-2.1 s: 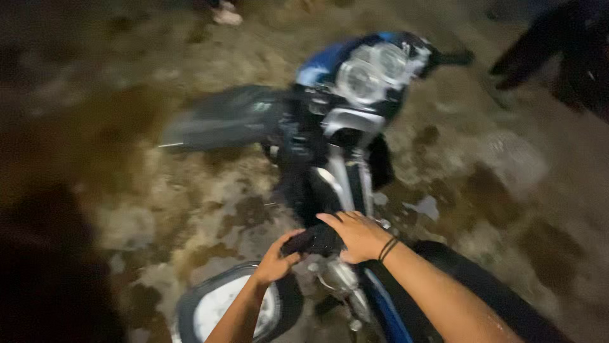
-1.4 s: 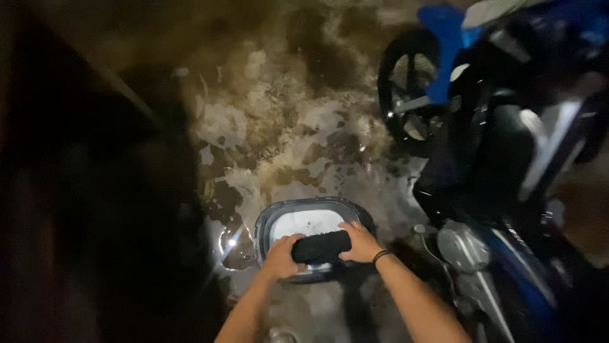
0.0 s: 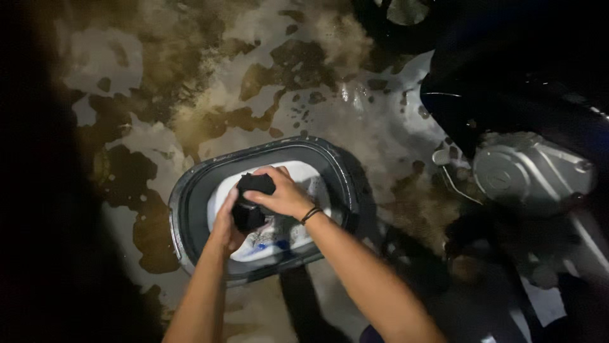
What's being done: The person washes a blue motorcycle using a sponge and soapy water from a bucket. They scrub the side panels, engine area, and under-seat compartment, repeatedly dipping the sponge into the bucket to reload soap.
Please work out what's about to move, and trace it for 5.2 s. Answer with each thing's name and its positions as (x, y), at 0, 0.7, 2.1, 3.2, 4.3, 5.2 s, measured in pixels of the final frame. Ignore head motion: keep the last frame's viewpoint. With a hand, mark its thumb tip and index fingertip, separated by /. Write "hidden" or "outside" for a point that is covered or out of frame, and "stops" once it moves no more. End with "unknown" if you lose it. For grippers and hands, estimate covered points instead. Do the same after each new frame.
black sponge: (251, 200) (254, 185) hidden outside outside outside
left hand: (239, 193)/(249, 185) (243, 173)/(252, 174) (483, 182)/(486, 163) (504, 190)/(509, 178) (517, 180)/(526, 171) (532, 202)/(538, 186)

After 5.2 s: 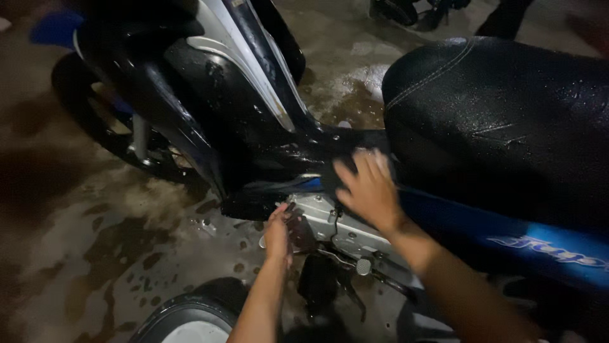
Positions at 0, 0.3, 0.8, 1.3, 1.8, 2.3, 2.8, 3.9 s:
black sponge: (348, 171) (350, 116) (331, 203) (360, 215) (236, 175) (246, 180) (224, 191) (172, 292)
left hand: (287, 215)/(288, 203) (291, 212)/(294, 200) (292, 218)/(294, 209) (264, 225)/(269, 218) (254, 237)/(259, 232) (226, 237)/(229, 232) (208, 271)/(211, 267) (145, 294)/(172, 277)
right hand: (344, 186)/(345, 155) (338, 143)/(346, 112) (315, 221)/(320, 199) (345, 222)/(344, 210) (228, 208)/(220, 187) (236, 202)/(231, 187) (216, 207)/(213, 203) (174, 313)/(153, 278)

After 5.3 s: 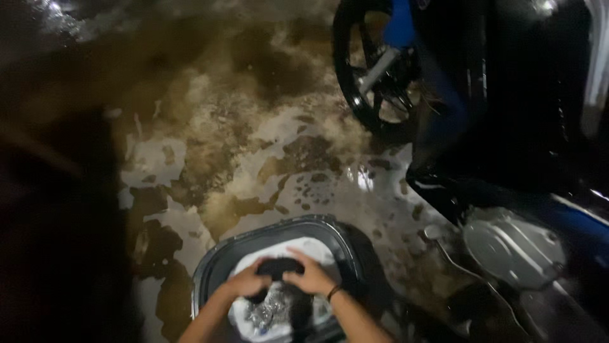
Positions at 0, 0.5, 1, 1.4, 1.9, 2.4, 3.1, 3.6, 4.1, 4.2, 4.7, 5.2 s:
black sponge: (279, 269) (284, 255) (391, 216) (480, 210) (423, 184) (438, 207) (539, 282) (550, 318) (554, 297) (595, 336) (534, 272) (530, 295)
left hand: (271, 282)/(271, 261) (279, 233)/(280, 244) (376, 208)/(366, 196) (398, 233)/(399, 231) (398, 238)/(397, 228) (395, 228)/(395, 220) (461, 268)/(465, 260) (460, 264)/(464, 259) (446, 260)/(450, 255) (443, 256)/(446, 252) (438, 260)/(445, 260) (438, 266)/(447, 266)
right hand: (285, 280)/(287, 253) (284, 238)/(288, 241) (399, 243)/(406, 211) (479, 222)/(471, 197) (422, 197)/(422, 191) (433, 212)/(426, 200) (512, 288)/(538, 282) (540, 314)/(546, 288) (544, 298)/(541, 278) (574, 336)/(573, 315) (508, 255)/(509, 240) (496, 280)/(494, 261)

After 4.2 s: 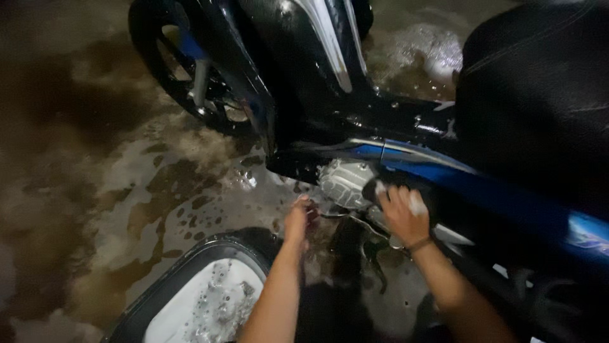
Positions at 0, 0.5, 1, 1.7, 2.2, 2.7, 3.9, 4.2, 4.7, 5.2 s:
black sponge: (392, 192) (348, 176) (356, 192) (345, 175) (354, 195) (245, 251) (229, 319) (215, 320) (200, 311) (195, 304)
left hand: (305, 203)/(309, 198) (304, 208)/(311, 204) (308, 212)/(315, 207) (300, 220)/(304, 214) (301, 220)/(301, 218) (254, 276)/(229, 216) (224, 332)/(215, 309) (201, 336)/(202, 314) (181, 304)/(189, 304) (176, 301)/(187, 296)
right hand: (385, 200)/(377, 188) (329, 175)/(324, 165) (336, 196)/(326, 184) (318, 183)/(320, 182) (351, 216)/(341, 198) (251, 269)/(233, 233) (239, 310)/(229, 304) (228, 313)/(217, 301) (186, 307)/(191, 302) (188, 308)/(186, 288)

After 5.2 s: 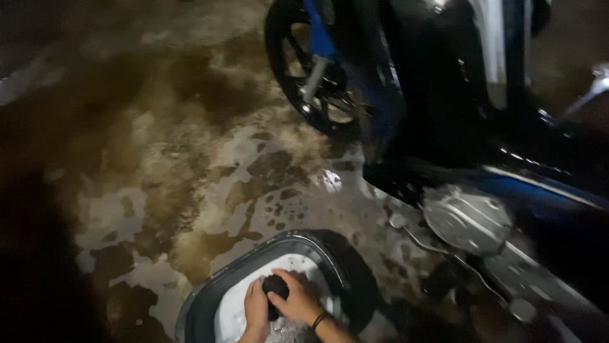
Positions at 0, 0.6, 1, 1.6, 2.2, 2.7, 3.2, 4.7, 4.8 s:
black sponge: (275, 292) (564, 214) (588, 173) outside outside outside outside (501, 241) (501, 238)
left hand: (258, 279)/(266, 278) (535, 224)/(559, 190) (570, 192)/(580, 156) outside outside outside outside (484, 227)/(512, 222) (487, 229)/(516, 223)
right hand: (272, 295)/(275, 273) (563, 234)/(573, 201) outside/(607, 153) outside outside outside outside (514, 250)/(525, 231) (512, 252)/(525, 235)

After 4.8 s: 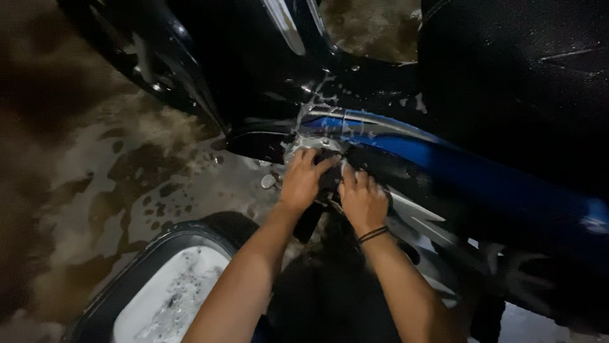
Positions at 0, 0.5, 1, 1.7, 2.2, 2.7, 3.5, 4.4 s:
black sponge: (329, 174) (306, 162) (315, 158) (311, 174) (303, 186) (300, 178) (279, 156) (308, 178)
left hand: (315, 173)/(334, 158) (296, 175)/(293, 147) (302, 152)/(300, 149) (327, 188)/(286, 161) (297, 187)/(278, 172) (294, 172)/(276, 164) (285, 151)/(275, 146) (308, 173)/(298, 158)
right hand: (343, 182)/(346, 164) (305, 182)/(308, 160) (310, 167)/(312, 165) (334, 212)/(332, 168) (327, 201)/(331, 168) (319, 205)/(324, 178) (327, 200)/(333, 177) (327, 200)/(332, 180)

